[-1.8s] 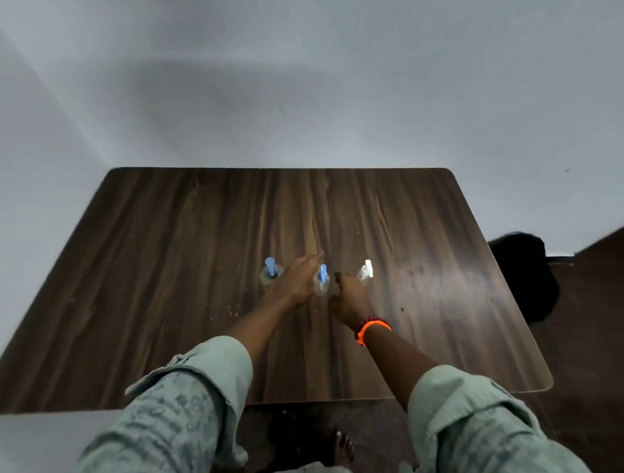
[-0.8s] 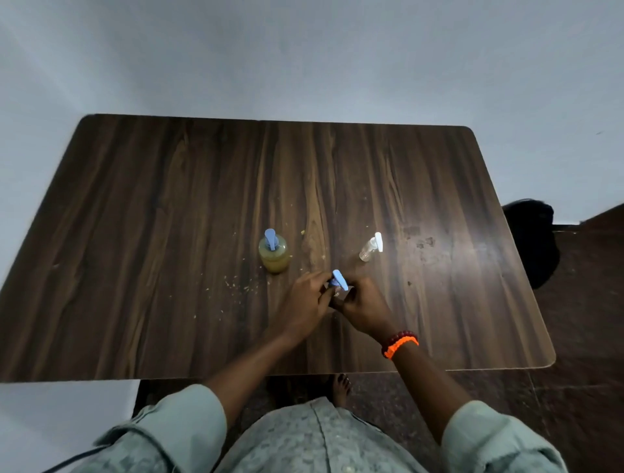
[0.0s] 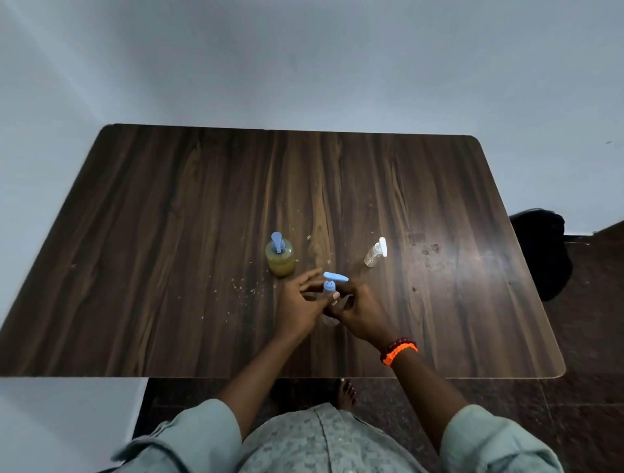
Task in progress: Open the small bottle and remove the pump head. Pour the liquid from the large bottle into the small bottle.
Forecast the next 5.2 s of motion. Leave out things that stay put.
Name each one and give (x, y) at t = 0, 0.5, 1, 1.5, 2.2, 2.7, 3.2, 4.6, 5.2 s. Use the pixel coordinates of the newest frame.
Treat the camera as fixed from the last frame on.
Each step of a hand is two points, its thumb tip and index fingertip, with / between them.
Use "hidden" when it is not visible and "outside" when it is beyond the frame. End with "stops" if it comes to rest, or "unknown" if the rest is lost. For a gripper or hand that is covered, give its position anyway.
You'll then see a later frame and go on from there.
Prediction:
small clear bottle: (331, 312) (328, 318) (334, 317) (324, 310) (265, 307) (257, 284) (316, 309) (328, 324) (324, 309)
blue pump head with tube: (331, 285) (269, 290) (304, 308) stops
large pump bottle of yellow liquid: (281, 257) (281, 257) (281, 257) (281, 257) (281, 257) (285, 252) (359, 310) (362, 386) (359, 354)
left hand: (335, 295)/(322, 271) (278, 295)/(272, 286) (312, 315)/(305, 311) (299, 317)/(302, 298) (279, 315)/(271, 300) (270, 294)/(262, 278) (327, 324)/(324, 299) (335, 340)/(334, 312) (333, 323)/(330, 296)
right hand: (320, 307)/(326, 293) (318, 318)/(326, 306) (329, 316)/(335, 306) (314, 305)/(321, 301) (287, 281)/(300, 235) (276, 268)/(285, 240) (343, 319)/(354, 297) (330, 377)/(365, 305) (327, 361)/(344, 293)

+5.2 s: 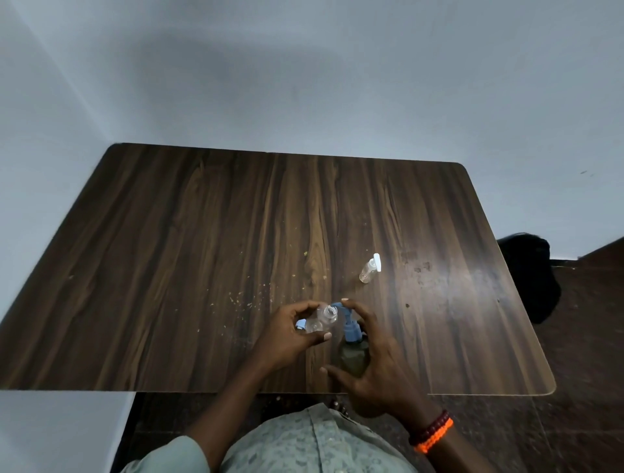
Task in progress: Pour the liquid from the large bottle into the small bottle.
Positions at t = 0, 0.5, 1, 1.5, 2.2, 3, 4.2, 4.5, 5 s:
small clear bottle: (321, 320) (318, 317) (316, 317) (315, 319) (315, 322) (312, 323) stops
large pump bottle of yellow liquid: (355, 359) (346, 359) (345, 360) (344, 359) (343, 358) (342, 357) (334, 357) (337, 360) (338, 361)
left hand: (329, 334)/(326, 307) (325, 332)/(323, 304) (324, 334)/(322, 307) (324, 334)/(321, 308) (324, 336)/(319, 311) (323, 336)/(319, 310) (319, 334)/(312, 308) (320, 338)/(316, 311) (321, 338)/(317, 311)
right hand: (324, 369)/(341, 301) (324, 364)/(333, 306) (322, 364)/(330, 306) (322, 364)/(329, 307) (322, 361)/(329, 309) (322, 361)/(327, 315) (311, 355)/(321, 304) (315, 355)/(321, 311) (316, 359)/(324, 313)

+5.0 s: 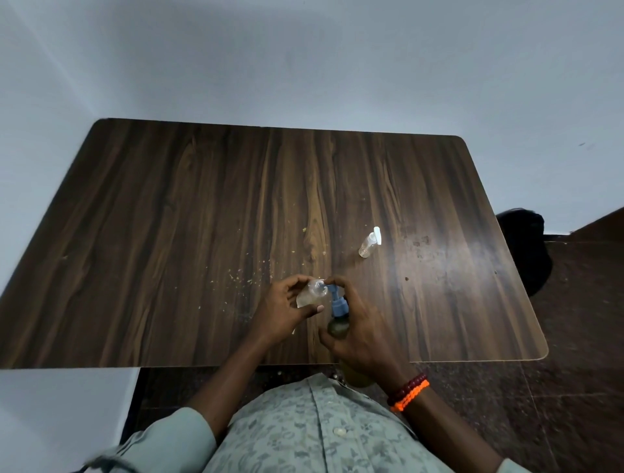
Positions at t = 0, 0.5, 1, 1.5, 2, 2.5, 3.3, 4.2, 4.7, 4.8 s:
right hand: (319, 329)/(327, 284) (318, 327)/(330, 280) (317, 328)/(326, 281) (317, 328)/(327, 279) (318, 331)/(325, 285) (321, 328)/(330, 288) (321, 334)/(329, 285) (322, 337)/(328, 291) (321, 337)/(328, 291) (322, 335)/(330, 298)

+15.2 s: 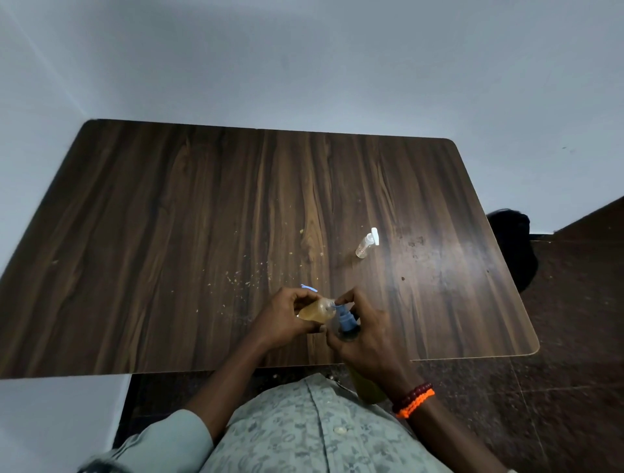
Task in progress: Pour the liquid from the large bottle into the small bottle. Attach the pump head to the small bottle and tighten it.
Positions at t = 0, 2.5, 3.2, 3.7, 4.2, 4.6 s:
small clear bottle: (317, 311) (265, 312) (271, 307) (285, 292) (298, 295) (301, 300)
blue pump head with tube: (308, 289) (308, 289) (300, 297) (312, 240) (314, 259) (306, 283)
large pump bottle of yellow liquid: (353, 342) (245, 241) (249, 244) stops
left hand: (323, 329)/(323, 301) (271, 329)/(266, 303) (281, 323)/(275, 297) (293, 309)/(288, 283) (307, 311)/(301, 283) (313, 314)/(308, 285)
right hand: (324, 327)/(339, 306) (242, 251)/(240, 222) (293, 304)/(313, 281) (311, 250)/(323, 236) (311, 268)/(322, 252) (305, 292)/(311, 274)

